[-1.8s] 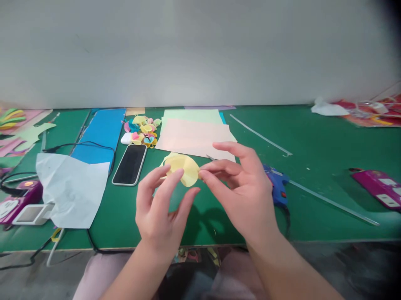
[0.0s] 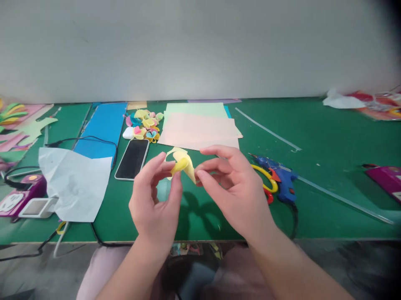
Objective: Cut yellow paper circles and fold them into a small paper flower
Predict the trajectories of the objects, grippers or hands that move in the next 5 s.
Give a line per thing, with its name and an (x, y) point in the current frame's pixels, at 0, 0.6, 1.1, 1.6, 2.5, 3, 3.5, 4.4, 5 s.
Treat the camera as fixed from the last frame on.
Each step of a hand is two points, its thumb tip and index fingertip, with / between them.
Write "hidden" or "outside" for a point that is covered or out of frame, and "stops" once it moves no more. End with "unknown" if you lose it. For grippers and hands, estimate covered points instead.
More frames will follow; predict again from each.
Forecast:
folded yellow paper circles: (184, 165) (190, 169) (189, 173) (190, 173) (190, 173) (191, 170) (189, 169) (184, 169) (191, 167)
left hand: (179, 176)/(161, 154) (188, 185)/(175, 159) (184, 187)/(179, 163) (180, 183)/(169, 159) (180, 182)/(189, 169) (184, 182)/(191, 178) (185, 180)/(190, 177) (184, 181)/(189, 179) (183, 173)/(179, 169)
right hand: (201, 171)/(202, 153) (199, 174)/(199, 155) (198, 171)/(190, 171) (200, 171)/(196, 174) (198, 175)/(192, 173) (202, 172)/(193, 171) (202, 173)/(193, 170) (200, 179)/(186, 168) (250, 165)/(245, 159)

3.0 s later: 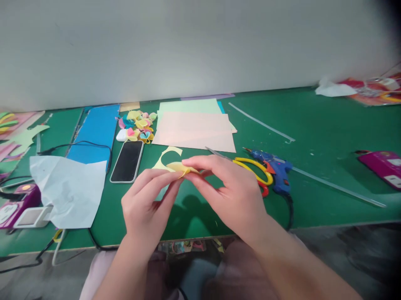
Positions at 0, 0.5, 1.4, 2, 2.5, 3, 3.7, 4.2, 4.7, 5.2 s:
folded yellow paper circles: (181, 169) (178, 168) (174, 169) (184, 165) (197, 169) (196, 170) (204, 176) (206, 176) stops
blue hot glue gun: (276, 168) (276, 168) (276, 168) (276, 168) (283, 167) (308, 155) (269, 195) (260, 198) stops
left hand: (176, 181)/(182, 177) (177, 179)/(180, 176) (175, 180)/(179, 178) (175, 172)/(172, 168) (187, 171)/(182, 169) (183, 178)/(187, 176) (187, 185)/(197, 184) stops
right hand: (191, 170)/(181, 170) (191, 171)/(180, 169) (190, 177)/(174, 167) (239, 160)/(235, 154) (272, 174)/(285, 184) (302, 167)/(289, 164) (265, 217)/(252, 222) (260, 222)/(249, 224) stops

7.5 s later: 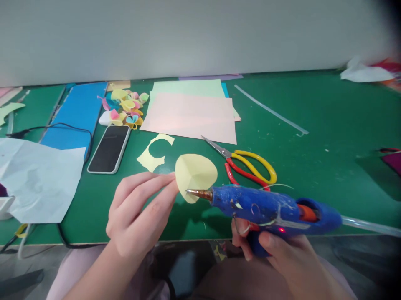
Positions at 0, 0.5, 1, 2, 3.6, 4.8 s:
blue hot glue gun: (267, 212) (267, 210) (269, 208) (268, 204) (268, 202) (310, 159)

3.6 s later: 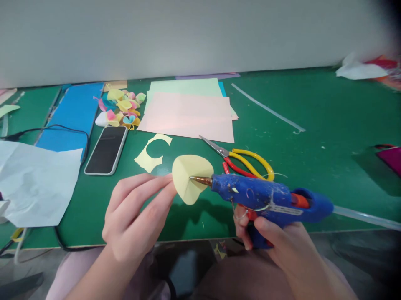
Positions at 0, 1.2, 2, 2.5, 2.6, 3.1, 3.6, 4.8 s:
folded yellow paper circles: (191, 178) (188, 174) (193, 175) (193, 181) (191, 182) (188, 183) (186, 185) (184, 184)
blue hot glue gun: (264, 200) (306, 157) (286, 159) stops
left hand: (164, 188)/(177, 189) (164, 183)/(174, 186) (173, 185)/(179, 184) (178, 190)/(184, 191) (179, 192)/(184, 191) (178, 193)/(182, 192) (178, 194)/(183, 193) (180, 195)/(185, 194)
right hand: (251, 216)/(242, 231) (287, 165)/(290, 172) (233, 176)/(225, 169) (206, 183)/(198, 183) (204, 185)/(196, 184) (206, 192)/(196, 187) (203, 194)/(192, 189) (195, 199)/(188, 195)

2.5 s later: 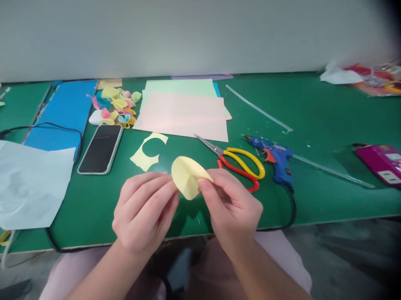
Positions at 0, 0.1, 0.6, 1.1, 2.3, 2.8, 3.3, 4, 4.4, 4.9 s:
folded yellow paper circles: (189, 178) (187, 178) (184, 179) (183, 181) (181, 180) (180, 180) (185, 187) (181, 193) (180, 194) (183, 195)
left hand: (175, 187)/(181, 187) (176, 189)/(180, 187) (174, 189)/(179, 188) (175, 190)/(180, 189) (177, 191)/(181, 190) (176, 191)/(179, 191) (164, 187)/(175, 177) (172, 191)/(175, 191) (171, 192)/(176, 193) (173, 198)/(175, 197)
right hand: (201, 179)/(194, 179) (199, 181)/(192, 180) (202, 187)/(192, 182) (199, 189)/(189, 185) (191, 195)/(185, 190) (189, 195)/(183, 191) (200, 186)/(190, 187) (192, 192)/(183, 192) (193, 197)/(184, 194) (194, 207)/(191, 191)

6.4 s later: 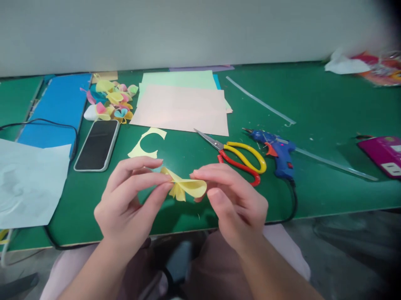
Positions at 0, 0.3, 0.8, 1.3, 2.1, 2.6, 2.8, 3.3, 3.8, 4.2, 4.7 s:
folded yellow paper circles: (183, 186) (184, 189) (185, 192) (176, 208) (174, 216) (178, 216) (179, 215) (184, 216) (185, 218) (186, 214) (185, 209)
left hand: (164, 180)/(169, 180) (163, 178)/(166, 180) (168, 180)/(172, 181) (164, 185)/(166, 184) (177, 197)/(176, 193) (177, 190)/(177, 192) (176, 190)/(175, 192) (180, 192)/(178, 194) (183, 195)/(183, 196) (184, 192)/(181, 194) (183, 189)/(180, 192)
right hand: (204, 187)/(193, 177) (201, 203)/(193, 178) (183, 221)/(195, 176) (187, 193)/(198, 211) (183, 212)/(212, 230) (183, 212)/(213, 227) (183, 209)/(211, 226) (183, 206)/(208, 224) (183, 204)/(207, 219) stops

